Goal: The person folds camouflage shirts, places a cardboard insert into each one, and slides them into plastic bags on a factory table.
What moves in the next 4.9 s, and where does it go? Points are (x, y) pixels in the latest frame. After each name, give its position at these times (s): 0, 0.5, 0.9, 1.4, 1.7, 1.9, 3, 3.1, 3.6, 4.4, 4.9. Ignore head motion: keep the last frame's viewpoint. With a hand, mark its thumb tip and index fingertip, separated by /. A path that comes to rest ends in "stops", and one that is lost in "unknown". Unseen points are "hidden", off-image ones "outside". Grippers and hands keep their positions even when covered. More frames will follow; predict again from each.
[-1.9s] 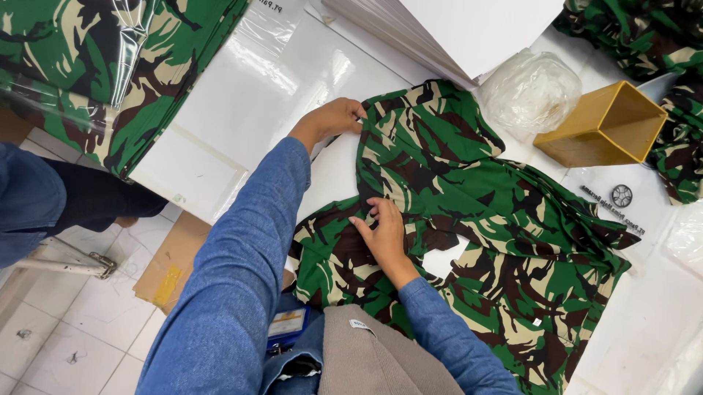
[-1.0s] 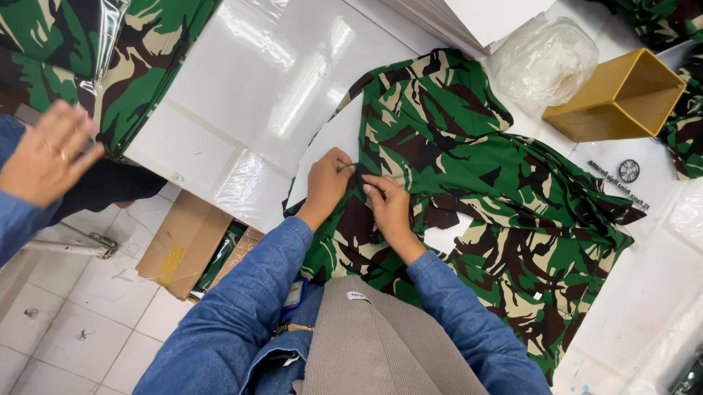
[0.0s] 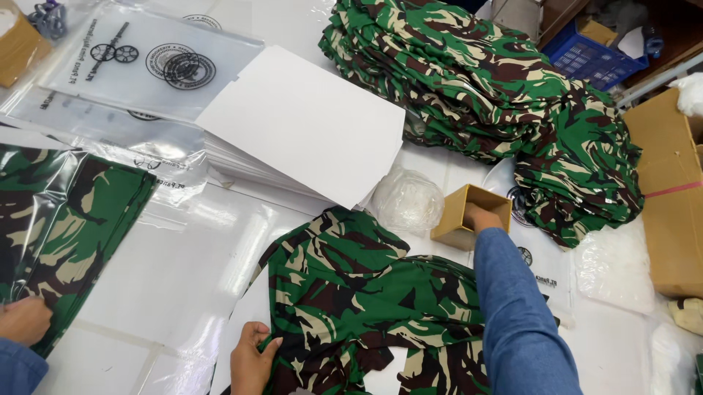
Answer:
camouflage shirt: (390, 346) (387, 351) (383, 351) (371, 361) (376, 363) (374, 364) (401, 365) (409, 373) (411, 378) (420, 369) (410, 371)
small clear plastic clip: hidden (422, 246) (294, 323) (277, 324) (284, 329) (280, 329) (275, 332) stops
left hand: (280, 345)/(268, 339) (280, 340)/(263, 338) (276, 340)/(262, 334) (274, 343)/(258, 334) (275, 344)/(259, 332) (272, 346)/(258, 334) (385, 350)/(386, 344) (384, 354)/(384, 351) outside outside/(442, 366) outside/(434, 364)
right hand: (457, 205)/(457, 214) (421, 246)/(423, 238) (290, 330)/(286, 322) (266, 328)/(270, 321) (276, 336)/(275, 334) (282, 331)/(271, 334) (566, 393)/(566, 390) outside outside (551, 373)/(553, 372) outside/(547, 391)

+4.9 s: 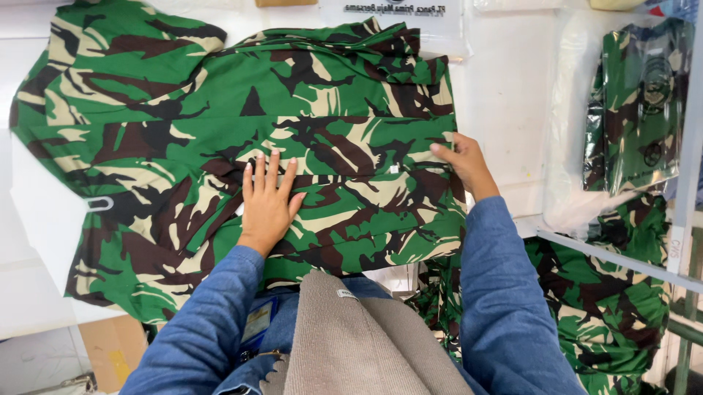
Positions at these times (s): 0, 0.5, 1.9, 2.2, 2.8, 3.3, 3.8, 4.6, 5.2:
camouflage shirt: (280, 181) (263, 192) (285, 198) (279, 191) (283, 188) (277, 197) (277, 191) (281, 189) (258, 185)
white cardboard insert: (49, 208) (49, 208) (249, 111) (237, 112) (221, 124) (225, 129) (223, 124) (225, 126) (218, 112)
small clear plastic clip: hidden hidden hidden hidden hidden (316, 63) (309, 90) (306, 97) hidden
left hand: (307, 197)/(299, 165) (261, 226)/(242, 197) (188, 146)/(192, 147) (270, 182)/(260, 161) (309, 127)/(290, 107) (306, 125)/(294, 104) (302, 109)/(303, 110) (302, 108)/(303, 107) (196, 153)/(167, 140)
right hand: (432, 156)/(435, 146) (345, 155)/(346, 141) (307, 110)/(317, 109) (307, 110)/(321, 109) outside (296, 59)/(284, 67) (307, 93)/(305, 92) (304, 102)/(298, 92) (189, 41)/(182, 30)

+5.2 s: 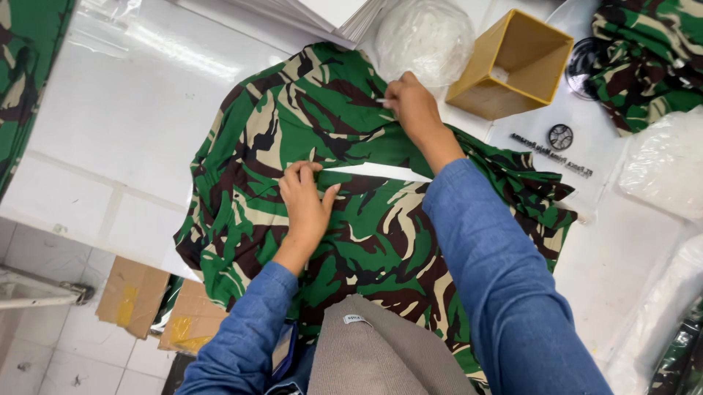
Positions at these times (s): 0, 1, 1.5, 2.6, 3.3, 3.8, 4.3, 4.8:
camouflage shirt: (368, 241) (371, 246) (371, 254) (349, 213) (376, 232) (393, 241) (399, 249) (383, 275)
white cardboard insert: (373, 171) (362, 177) (385, 185) (311, 125) (299, 205) (308, 219) (315, 203) (299, 234)
clear printed plastic bag: (562, 126) (562, 126) (562, 126) (562, 126) (572, 122) (655, 116) (415, 339) outside
small clear plastic clip: hidden hidden hidden (405, 103) (324, 158) (333, 167) stops
small clear plastic clip: (384, 102) (340, 168) (334, 179) (251, 183) (295, 259) (307, 274) stops
left hand: (340, 196)/(329, 177) (338, 188)/(340, 181) (335, 187)/(336, 184) (307, 268)/(315, 252) (341, 292)/(338, 295) (304, 290)/(292, 270) (356, 254)/(347, 226) (331, 361)/(327, 305)
right hand: (384, 110)/(385, 101) (345, 172)/(344, 170) (331, 177)/(334, 178) (546, 194)/(555, 168) (552, 188)/(552, 187) (651, 187)/(644, 184) (341, 321)/(326, 316) outside

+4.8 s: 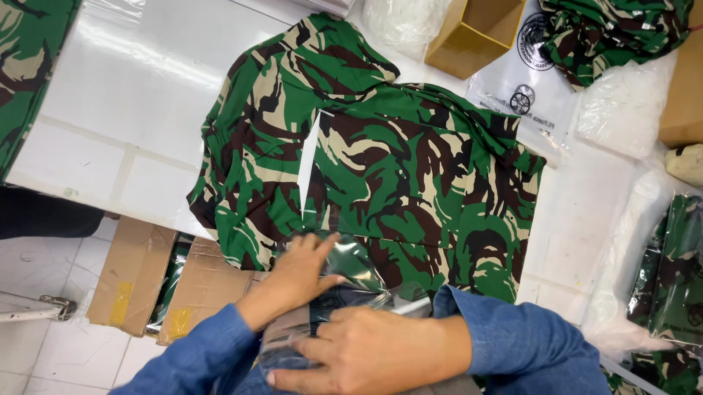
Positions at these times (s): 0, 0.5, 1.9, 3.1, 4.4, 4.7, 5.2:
camouflage shirt: (390, 181) (390, 181) (420, 177) (390, 223) (383, 210) (376, 200) (340, 223)
white cardboard insert: (308, 159) (308, 159) (353, 135) (318, 230) (303, 165) (306, 166) (325, 148)
clear printed plastic bag: (341, 302) (317, 234) (233, 21) (249, 123) (232, 121) (240, 128) (308, 132)
left hand: (342, 289)/(333, 244) (230, 331)/(273, 289) (206, 109)/(234, 96) (302, 196)/(308, 174) (304, 214)/(265, 198) (317, 231)/(292, 227) (268, 211)/(271, 202)
right hand: (312, 377)/(270, 379) (378, 174)/(315, 177) (461, 146)/(456, 132) (370, 186)/(359, 176) (332, 200)/(324, 177) (349, 131)/(350, 122) (399, 185)/(395, 180)

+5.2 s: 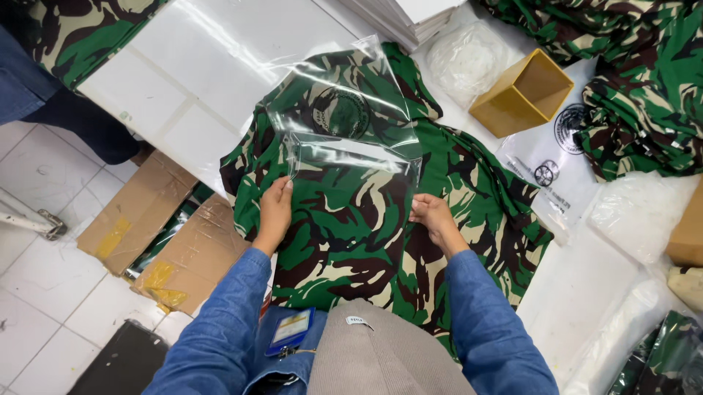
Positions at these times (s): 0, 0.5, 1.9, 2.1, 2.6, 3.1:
camouflage shirt: (346, 225) (348, 216) (358, 174) (361, 172) (366, 179) (362, 159)
white cardboard insert: (357, 149) (347, 134) hidden hidden hidden hidden
clear printed plastic bag: (346, 132) (347, 199) (358, 174) (361, 172) (365, 183) (361, 163)
left hand: (287, 189)/(292, 182) (293, 305)/(294, 291) (305, 259)/(300, 257) (316, 261)/(301, 243) (313, 259)/(306, 241) (306, 229)/(301, 234)
right hand: (412, 207)/(410, 202) (407, 295)/(409, 292) (299, 265)/(302, 257) (303, 264)/(309, 258) (428, 364)/(426, 361) (411, 230)/(413, 234)

